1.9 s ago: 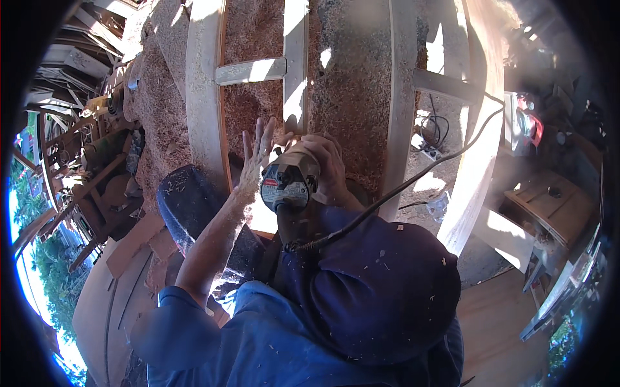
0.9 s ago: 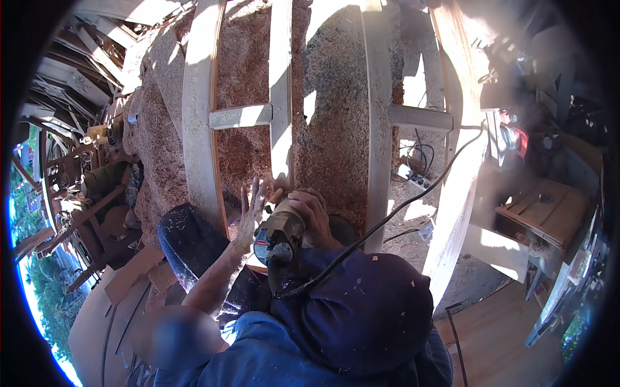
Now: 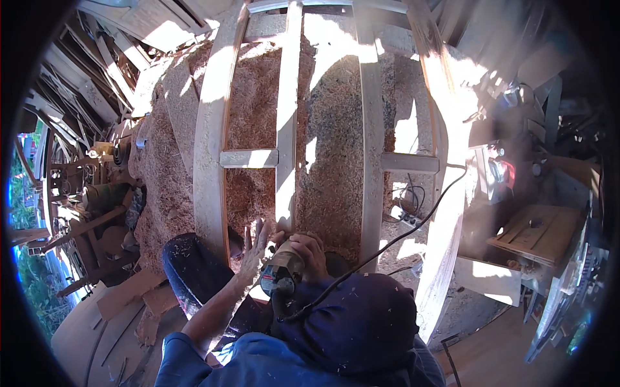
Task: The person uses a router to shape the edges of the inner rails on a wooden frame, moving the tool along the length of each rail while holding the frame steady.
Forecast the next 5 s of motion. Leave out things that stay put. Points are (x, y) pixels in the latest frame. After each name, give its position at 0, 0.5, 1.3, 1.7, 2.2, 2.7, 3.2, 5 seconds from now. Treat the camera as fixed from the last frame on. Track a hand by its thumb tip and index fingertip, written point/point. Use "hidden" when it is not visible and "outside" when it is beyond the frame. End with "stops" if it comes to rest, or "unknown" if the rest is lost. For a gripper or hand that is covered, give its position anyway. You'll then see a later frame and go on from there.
corded handheld trim router: (284, 268) (292, 191) (406, 168) (455, 252) (427, 365) (420, 351) (413, 317) (312, 257)
left hand: (283, 257)/(281, 230) (277, 211)/(267, 188) (302, 238)/(277, 222) (304, 231)/(279, 209) (299, 227)/(286, 208) (308, 233)/(283, 207) (311, 232)/(286, 208) (311, 307)/(286, 290)
right hand: (286, 259)/(294, 240) (278, 204)/(288, 181) (376, 184)/(387, 159) (391, 265)/(417, 242) (378, 364)/(415, 338) (369, 356)/(403, 332) (366, 312)/(376, 296) (297, 265)/(306, 246)

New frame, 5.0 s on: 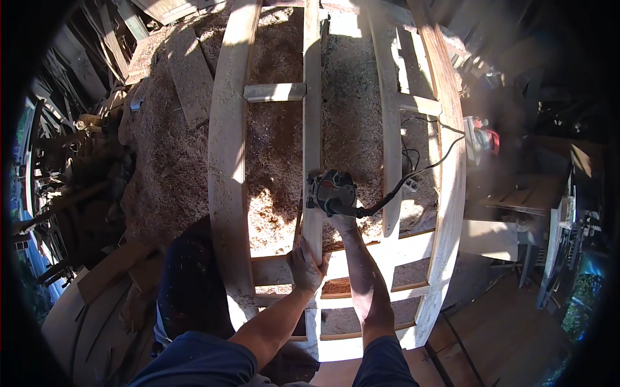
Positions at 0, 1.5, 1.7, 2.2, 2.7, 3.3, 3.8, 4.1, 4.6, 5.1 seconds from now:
corded handheld trim router: (332, 192) (336, 196) (334, 176) (337, 211) (339, 226) (351, 214) (344, 187) (344, 221) (341, 175) (339, 242)
left hand: (326, 257)/(300, 237) (326, 257)/(301, 238) (324, 259)/(299, 238) (323, 262)/(293, 234) (311, 235)/(312, 199) (314, 226)/(315, 190) (313, 215)/(312, 175) (311, 232)/(311, 196) (313, 207)/(312, 170) (310, 245)/(312, 214)
right hand: (317, 201)/(326, 180) (316, 210)/(327, 191) (311, 188)/(326, 167) (316, 219)/(324, 205) (321, 239)/(331, 221) (322, 235)/(334, 212) (311, 217)/(328, 191) (315, 234)/(329, 209) (310, 205)/(333, 178) (311, 246)/(325, 224)

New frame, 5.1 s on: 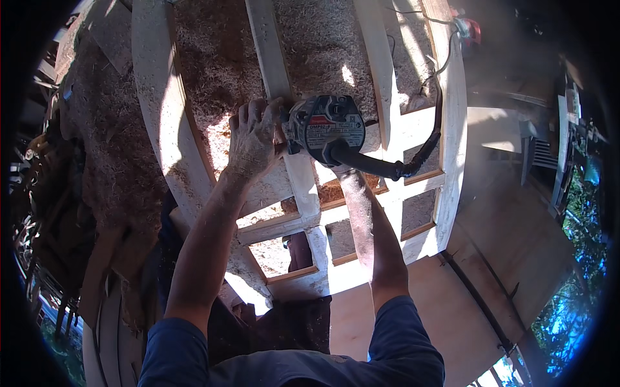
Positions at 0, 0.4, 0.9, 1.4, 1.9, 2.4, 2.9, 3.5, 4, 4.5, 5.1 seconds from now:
corded handheld trim router: (325, 129) (320, 110) (310, 71) (311, 80) (324, 153) (311, 134) (334, 146) (336, 143) (307, 74) (270, 111) (271, 128)
left hand: (288, 143)/(280, 98) (288, 137)/(276, 91) (285, 118)/(272, 72) (286, 129)/(271, 80) (293, 163)/(284, 120) (282, 155)/(280, 115) (292, 158)/(285, 114) (294, 156)/(286, 111) (288, 126)/(271, 79) (268, 137)/(270, 110) (269, 147)/(276, 125)
right hand: (290, 144)/(301, 111) (289, 135)/(303, 101) (278, 118)/(296, 76) (283, 120)/(304, 84) unknown

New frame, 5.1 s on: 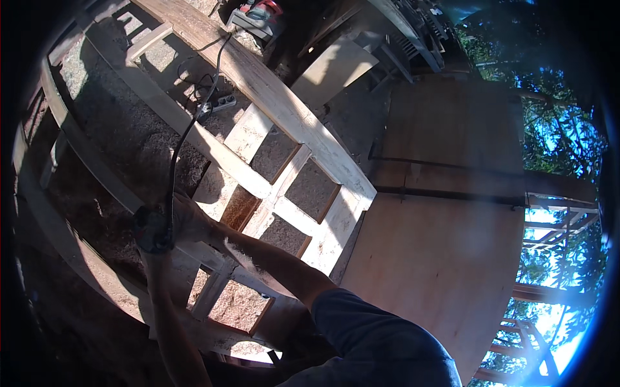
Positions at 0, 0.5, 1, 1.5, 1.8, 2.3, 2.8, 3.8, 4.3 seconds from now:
corded handheld trim router: (155, 227) (165, 238) (127, 200) (186, 231) (216, 243) (198, 231) (173, 211) (203, 240) (210, 231)
left hand: (171, 239)/(162, 221) (178, 250)/(167, 233) (155, 226)/(139, 209) (195, 241)/(171, 220) (208, 252)/(181, 234) (199, 244)/(170, 224) (186, 237)/(157, 217) (204, 251)/(174, 232) (209, 249)/(176, 230)
right hand: (166, 233)/(162, 201) (173, 240)/(168, 212) (147, 221)/(138, 180) (189, 247)/(181, 211) (200, 259)/(191, 223) (193, 256)/(184, 218) (176, 238)/(169, 200) (193, 251)/(186, 217) (196, 254)/(193, 227)

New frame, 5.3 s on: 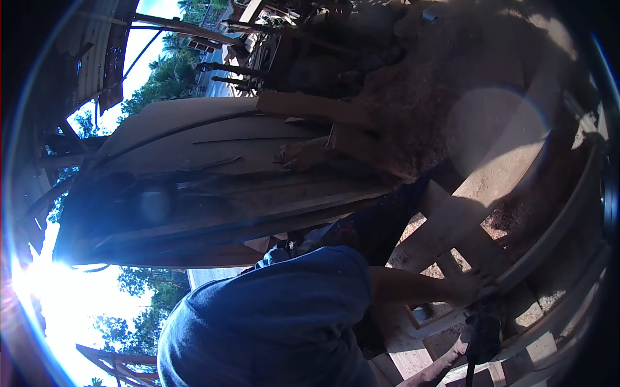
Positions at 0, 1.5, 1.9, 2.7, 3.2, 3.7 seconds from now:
corded handheld trim router: (483, 327) (564, 267) (502, 319) (472, 335) (469, 332) (479, 372)
left hand: (469, 311)/(497, 290) (541, 257)/(557, 230) (494, 290)/(510, 275) (461, 312)/(489, 289) (458, 307)/(489, 289) (379, 266)/(412, 258)
right hand: (481, 300)/(502, 300) (552, 247)/(570, 248) (488, 294)/(510, 296) (475, 321)/(497, 326) (477, 314)/(501, 324) (463, 364)/(488, 369)

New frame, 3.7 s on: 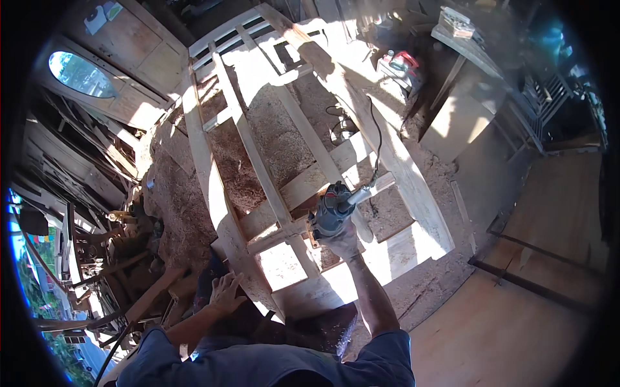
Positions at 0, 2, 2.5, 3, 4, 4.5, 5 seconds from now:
corded handheld trim router: (331, 213) (477, 317) (510, 230) (470, 140) (352, 127) (295, 57) (296, 14)
left hand: (245, 299)/(240, 273) (356, 367)/(344, 358) (538, 233)/(511, 219) (512, 137)/(461, 145) (380, 115)/(353, 144) (312, 46)/(296, 67) (289, 1)/(295, 20)
right hand: (317, 231)/(331, 205) (474, 330)/(485, 307) (512, 265)/(507, 225) (493, 198)/(464, 166) (306, 36)/(284, 39) (329, 14)/(307, 36) (300, 2)/(297, 22)

